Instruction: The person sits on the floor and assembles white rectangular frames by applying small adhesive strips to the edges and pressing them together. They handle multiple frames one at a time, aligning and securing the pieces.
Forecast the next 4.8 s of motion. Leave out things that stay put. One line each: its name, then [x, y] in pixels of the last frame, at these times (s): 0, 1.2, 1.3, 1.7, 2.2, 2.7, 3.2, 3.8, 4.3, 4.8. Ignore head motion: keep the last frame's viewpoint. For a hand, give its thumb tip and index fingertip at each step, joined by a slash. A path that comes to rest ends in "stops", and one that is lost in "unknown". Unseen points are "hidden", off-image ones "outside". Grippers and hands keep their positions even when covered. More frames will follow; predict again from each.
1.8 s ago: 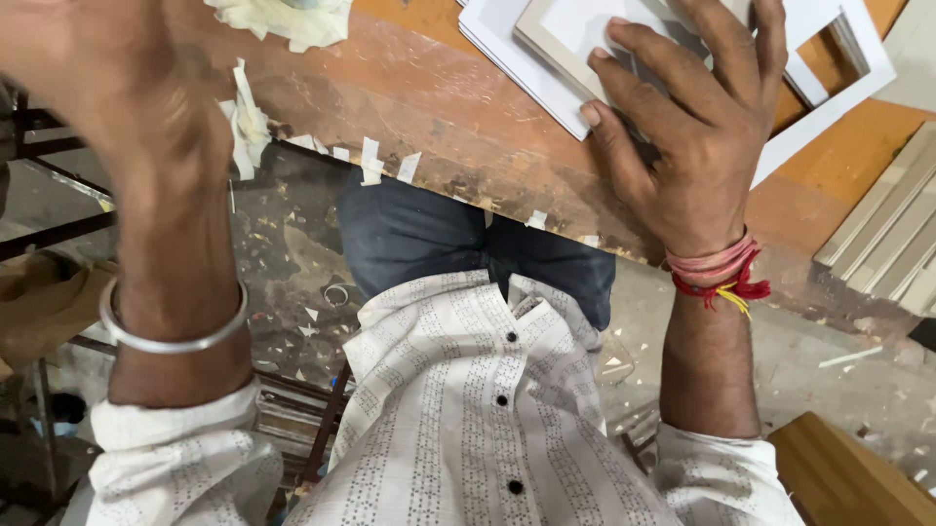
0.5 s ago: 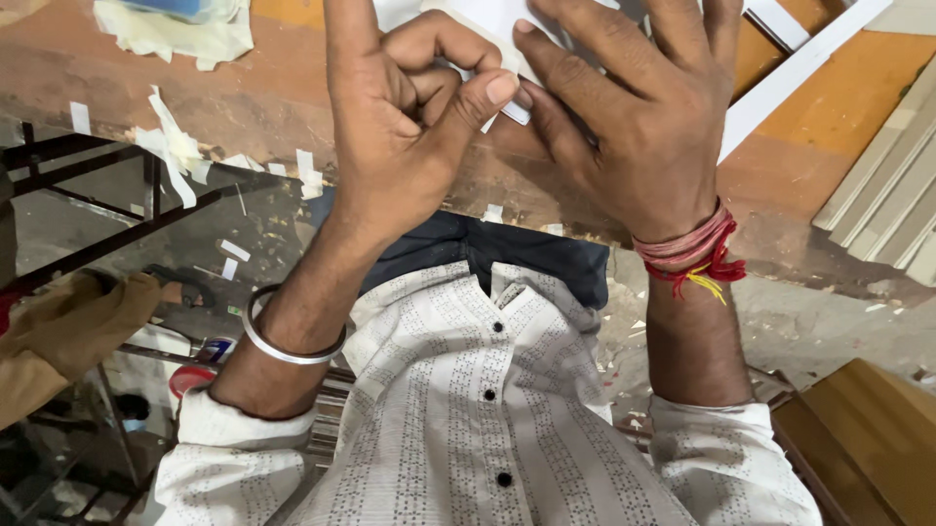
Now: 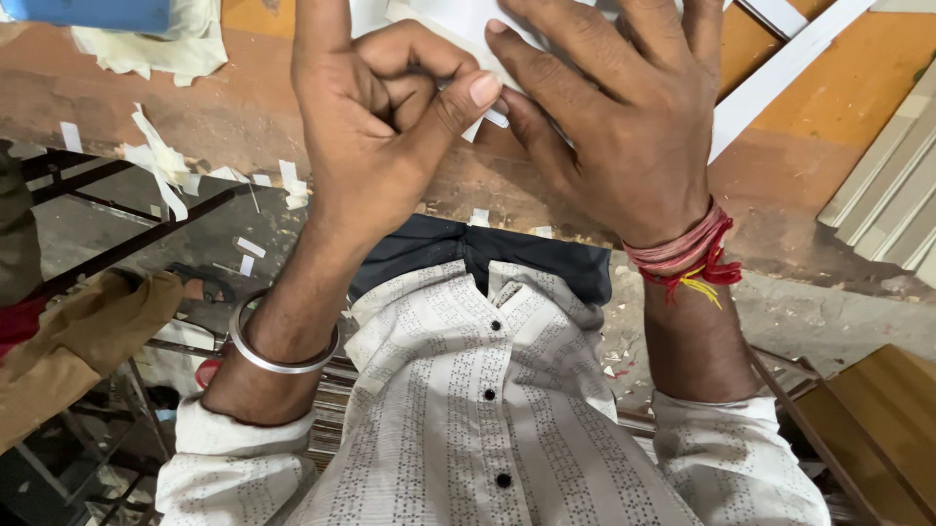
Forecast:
grey cardboard box frame with window: [490, 15] [475, 28] [474, 29] [470, 37] [440, 113] [412, 145] [409, 165] [369, 373] [546, 396] [814, 387]
small masking tape strip: [472, 129] [468, 118] [466, 117] [463, 115] [419, 240] [399, 252] [401, 254] hidden hidden hidden
small masking tape strip: hidden hidden hidden hidden [318, 183] [296, 208] [302, 219] [177, 380] [177, 427] [221, 311]
left hand: [482, 65]/outside [469, 53]/outside [474, 55]/outside [460, 67]/outside [403, 217]/[316, 183] [392, 237]/[306, 208] [392, 238]/[309, 217] [386, 387]/[205, 370] [328, 402]/[210, 411] [282, 324]/[222, 305]
right hand: [532, 108]/[514, 47] [531, 107]/[512, 46] [535, 112]/[516, 53] [538, 114]/[514, 62] [443, 214]/[429, 204] [426, 232]/[400, 224] [417, 244]/[387, 234] [417, 427]/[384, 406] [644, 455]/[665, 402] [723, 376]/[885, 509]

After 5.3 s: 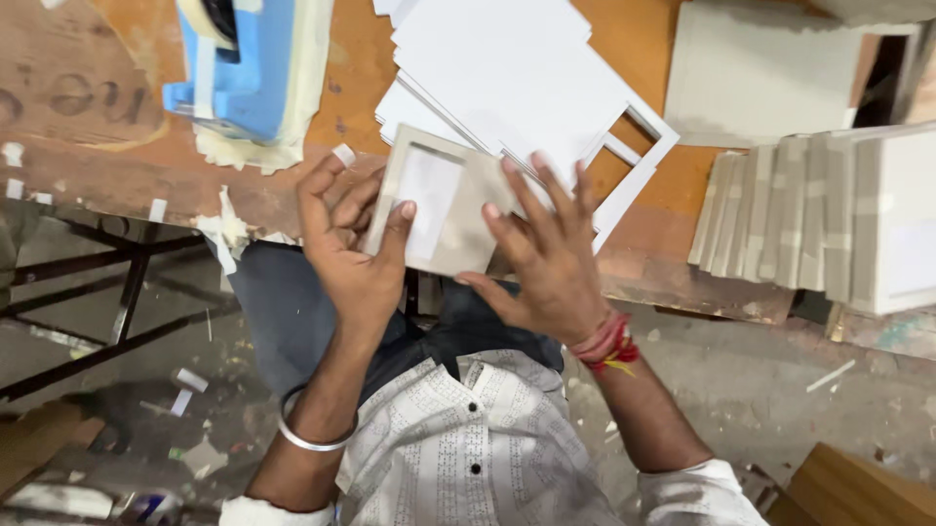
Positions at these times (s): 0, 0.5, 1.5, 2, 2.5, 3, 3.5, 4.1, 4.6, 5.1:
grey cardboard box frame with window: [442, 207] [538, 127] [525, 138] [523, 139] [520, 142] [511, 148] [509, 151] [504, 146] stops
small masking tape strip: [344, 153] [384, 91] [437, 119] [448, 108] [487, 121] [472, 121] [380, 113] [384, 118] [397, 128] [386, 124]
left hand: [411, 199]/[340, 157] [480, 161]/[382, 88] [466, 196]/[430, 117] [474, 196]/[443, 110] [489, 206]/[474, 129] [478, 207]/[457, 134] [423, 183]/[372, 123] [422, 183]/[365, 126] [422, 182]/[379, 132] [427, 185]/[374, 130]
right hand: [451, 276]/[489, 197] [498, 218]/[551, 77] [501, 206]/[525, 157] [497, 215]/[515, 163] [491, 232]/[506, 166] [499, 226]/[526, 169] [504, 224]/[518, 180] [482, 221]/[467, 186] [475, 223]/[463, 190] [486, 216]/[468, 188]

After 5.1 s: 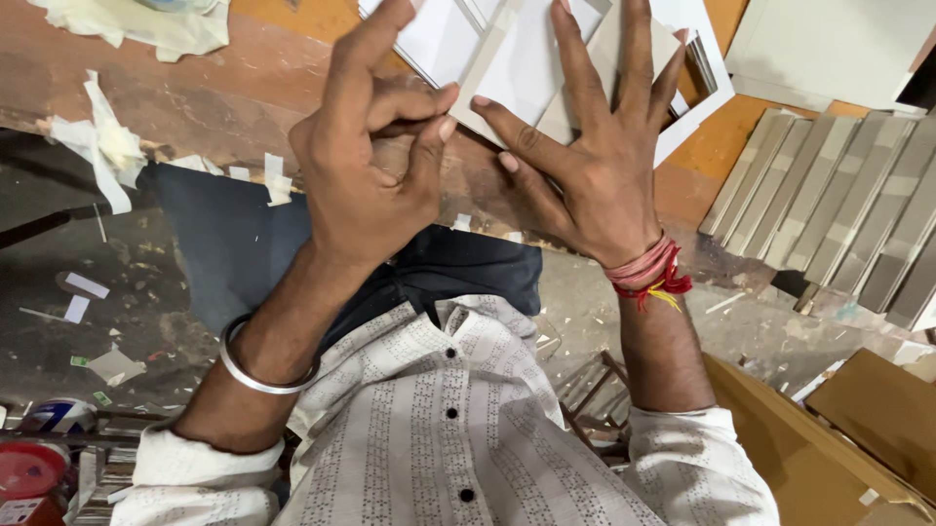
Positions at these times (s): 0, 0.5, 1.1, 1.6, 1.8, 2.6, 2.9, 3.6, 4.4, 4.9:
grey cardboard box frame with window: [556, 66] [552, 85] [546, 90] [548, 98] [504, 145] [470, 173] [471, 173] [466, 164] stops
small masking tape strip: [415, 4] hidden hidden [468, 34] [460, 222] hidden hidden hidden hidden hidden
left hand: [452, 104]/[407, 11] [464, 102]/[395, 16] [459, 105]/[394, 21] [486, 147]/[451, 55] [471, 254]/[454, 212] [465, 257]/[459, 269] [453, 254]/[453, 258] [455, 251]/[456, 250] [461, 249]/[461, 240] [457, 246]/[457, 235]
right hand: [504, 152]/[486, 112] [495, 170]/[515, 75] [525, 178]/[560, 109] [523, 188]/[549, 122] [498, 234]/[515, 175] [482, 262]/[482, 206] [476, 261]/[483, 206] [462, 259]/[485, 209] [476, 250]/[484, 217] [468, 263]/[480, 210]

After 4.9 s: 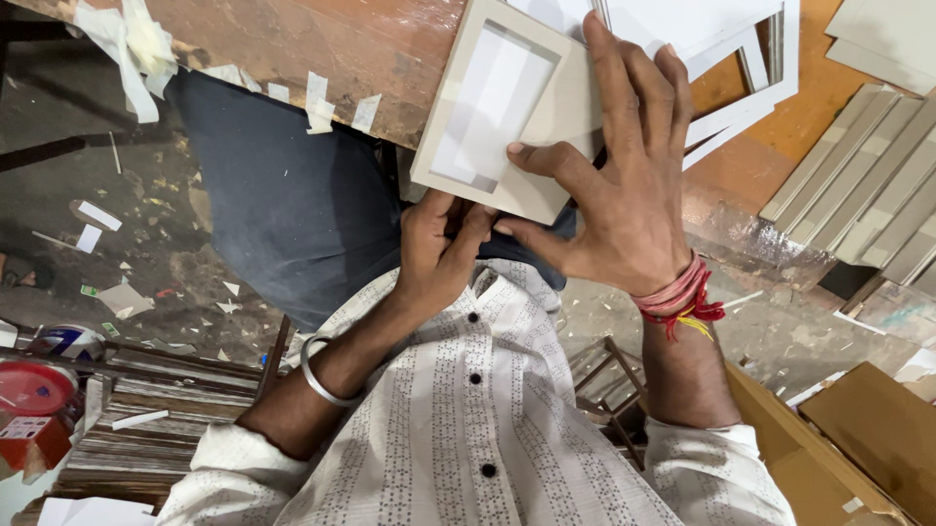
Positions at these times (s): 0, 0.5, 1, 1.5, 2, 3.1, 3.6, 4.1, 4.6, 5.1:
grey cardboard box frame with window: [518, 110] [512, 170] [501, 146] [477, 61] [459, 33] outside [623, 3] outside [628, 3] [477, 108]
small masking tape strip: hidden hidden hidden hidden hidden hidden hidden hidden [194, 11] [429, 215]
curled masking tape strip: hidden hidden hidden hidden hidden hidden hidden hidden outside [352, 189]
left hand: [488, 201]/[489, 190] [496, 266]/[492, 247] [425, 241]/[437, 212] [431, 17]/outside [389, 51]/outside outside outside outside [200, 17]/outside [419, 202]/[358, 182]
right hand: [502, 219]/[525, 161] [512, 278]/[528, 202] [502, 283]/[558, 173] [448, 316]/[541, 270] [469, 170]/outside [581, 99]/outside [567, 103]/outside [569, 92]/outside [572, 105]/outside [464, 203]/[473, 116]

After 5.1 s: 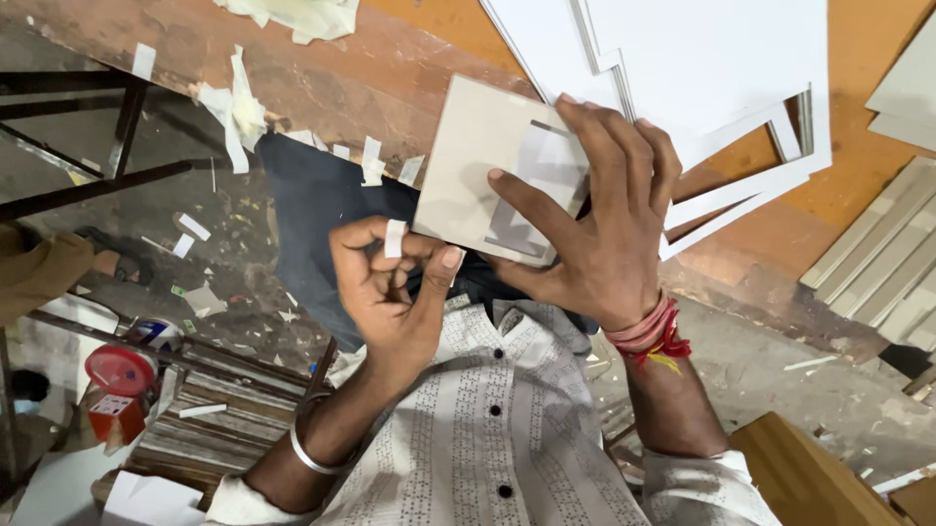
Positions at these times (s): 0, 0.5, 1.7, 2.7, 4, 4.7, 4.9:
grey cardboard box frame with window: [505, 172] [504, 168] [502, 167] [494, 272] [529, 121] [554, 150] [576, 131]
small masking tape strip: [458, 263] [456, 242] hidden hidden hidden hidden hidden
curled masking tape strip: [393, 238] [382, 230] [393, 197] [355, 227] [389, 24] [431, 44] [442, 31]
left hand: [450, 251]/[398, 232] [450, 235]/[390, 219] [451, 230]/[393, 193] [438, 274]/[340, 215] [422, 60]/[387, 32] [462, 75]/[424, 31] [457, 62]/[427, 35]
right hand: [491, 252]/[500, 179] [481, 251]/[496, 180] [485, 249]/[501, 185] [516, 378]/[506, 265] [522, 214]/[532, 199] [565, 226]/[578, 201] [541, 229]/[567, 221]

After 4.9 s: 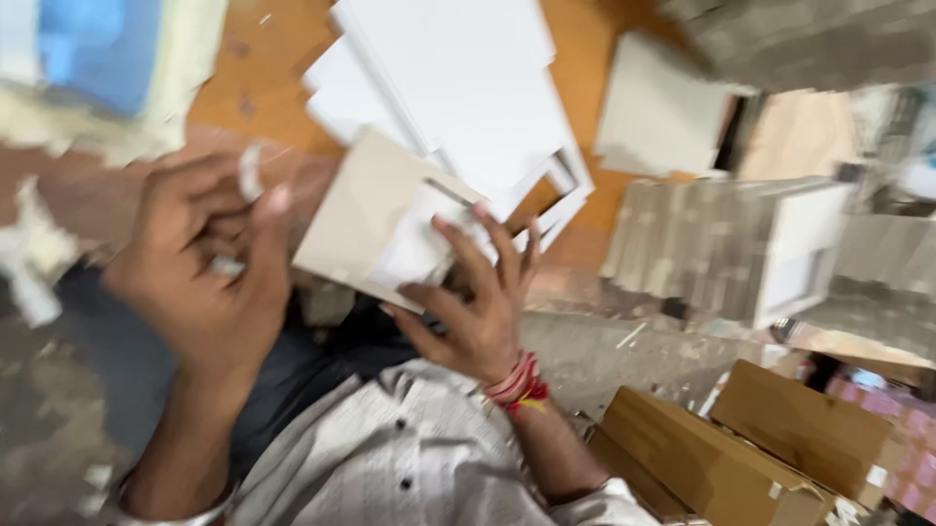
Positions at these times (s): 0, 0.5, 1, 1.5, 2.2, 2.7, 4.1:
grey cardboard box frame with window: [392, 222] [791, 226] [810, 263] [802, 274] stops
white die-cut card sheet with window: [461, 80] [461, 80] [461, 80] [461, 80] [429, 168] [375, 221] [403, 197]
curled masking tape strip: [250, 171] [226, 195] [233, 196] [239, 216] [213, 185] hidden [190, 305]
left hand: [271, 192]/[237, 176] [253, 228]/[239, 212] [258, 230]/[247, 212] [259, 223]/[234, 221] [308, 239]/[208, 179] [320, 352]/[136, 305] [340, 329]/[218, 294]
right hand: [391, 306]/[409, 294] [707, 295]/[740, 310] [762, 304]/[775, 312] [529, 333]/[550, 321] [427, 360]/[452, 349] [457, 345]/[468, 333] [447, 304]/[471, 275]

